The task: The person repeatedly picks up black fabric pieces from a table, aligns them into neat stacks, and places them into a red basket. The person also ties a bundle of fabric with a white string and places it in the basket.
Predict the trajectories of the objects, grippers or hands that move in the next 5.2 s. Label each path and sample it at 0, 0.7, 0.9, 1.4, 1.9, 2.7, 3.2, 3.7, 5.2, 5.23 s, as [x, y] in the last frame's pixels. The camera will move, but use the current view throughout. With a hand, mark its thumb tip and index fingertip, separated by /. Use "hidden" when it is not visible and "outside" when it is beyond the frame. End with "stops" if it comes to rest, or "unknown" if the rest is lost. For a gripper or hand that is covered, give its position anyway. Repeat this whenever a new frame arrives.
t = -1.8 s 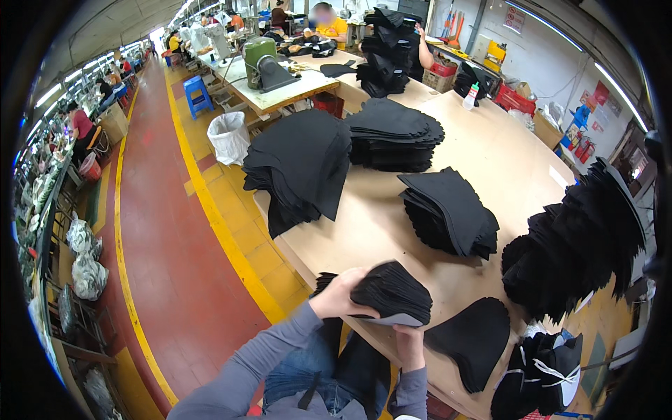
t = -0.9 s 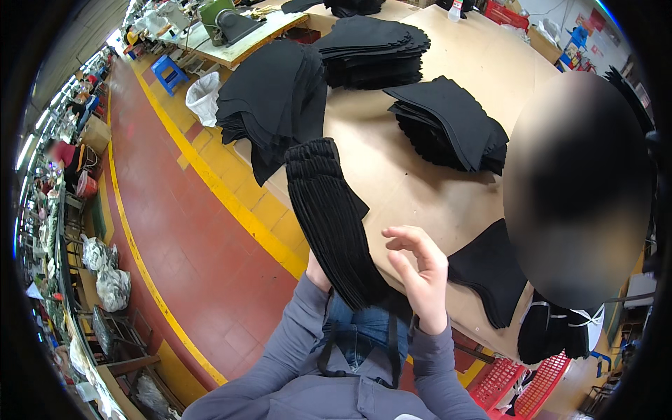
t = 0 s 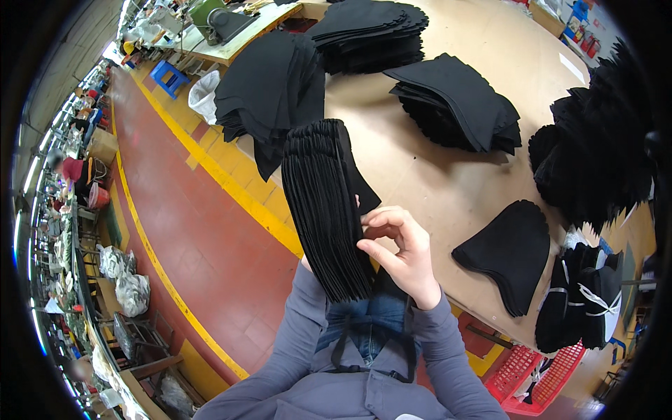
thick stack of black fabric pieces with grey patches: [327, 212] [328, 208] [328, 210] [333, 211] [334, 212] [337, 213] stops
right hand: [363, 240]/[370, 225] [369, 242]/[369, 216] [376, 237]/[365, 218] [356, 247]/[362, 225] [356, 244]/[361, 227] [360, 240]/[367, 225] [366, 246]/[371, 228] [386, 230]/[386, 211] [350, 257]/[356, 238] [353, 257]/[356, 238]

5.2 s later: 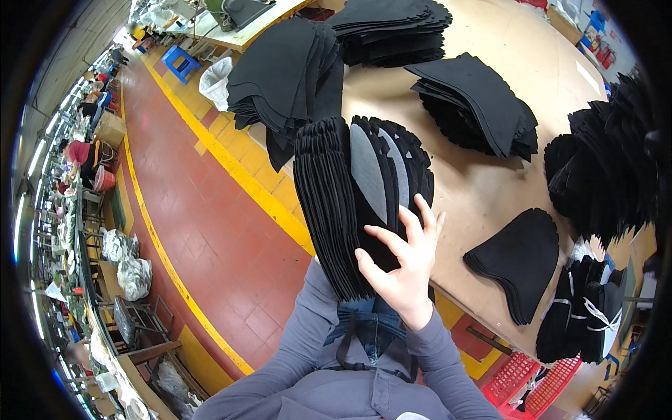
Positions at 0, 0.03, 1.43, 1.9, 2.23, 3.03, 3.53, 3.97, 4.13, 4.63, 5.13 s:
thick stack of black fabric pieces with grey patches: [355, 202] [355, 202] [352, 193] [355, 193] [359, 194] [361, 192] [369, 191] stops
left hand: [335, 225]/[354, 215] [335, 225]/[354, 215] [341, 233]/[358, 227] [334, 234]/[355, 223] [327, 237]/[348, 222] [349, 248]/[355, 229] [349, 244]/[357, 227] stops
right hand: [364, 251]/[371, 232] [366, 251]/[371, 233] [369, 240]/[355, 221] [350, 248]/[355, 225] [374, 242]/[366, 220] [360, 248]/[360, 221] [367, 242]/[369, 211] [352, 248]/[351, 226] [350, 250]/[349, 235] [359, 249]/[361, 229] [345, 254]/[356, 235]

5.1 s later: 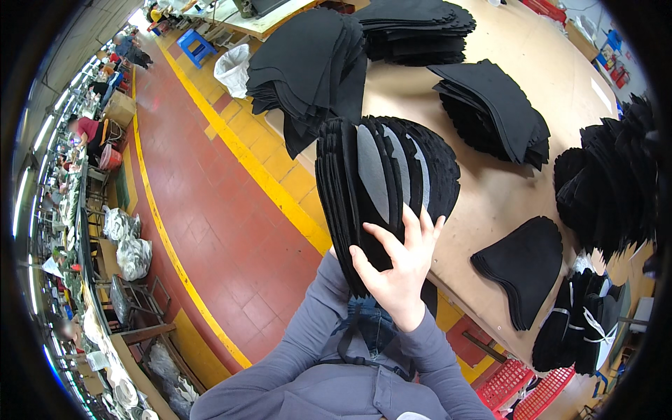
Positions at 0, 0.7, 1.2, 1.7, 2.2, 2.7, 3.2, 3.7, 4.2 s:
thick stack of black fabric pieces with grey patches: [388, 189] [393, 190] [398, 191] [403, 189] [416, 196] [426, 202] [419, 196] [425, 199] [405, 207]
thin stack of black fabric pieces with grey patches: hidden hidden hidden hidden hidden [401, 200] [535, 227] [533, 80] [500, 111]
right hand: [358, 250]/[371, 231] [389, 239]/[370, 226] [363, 246]/[368, 226] [386, 246]/[379, 237] [397, 242]/[407, 229] [409, 230]/[425, 208] [556, 258]/[569, 248] [516, 91]/[527, 95] [446, 241]/[451, 222]

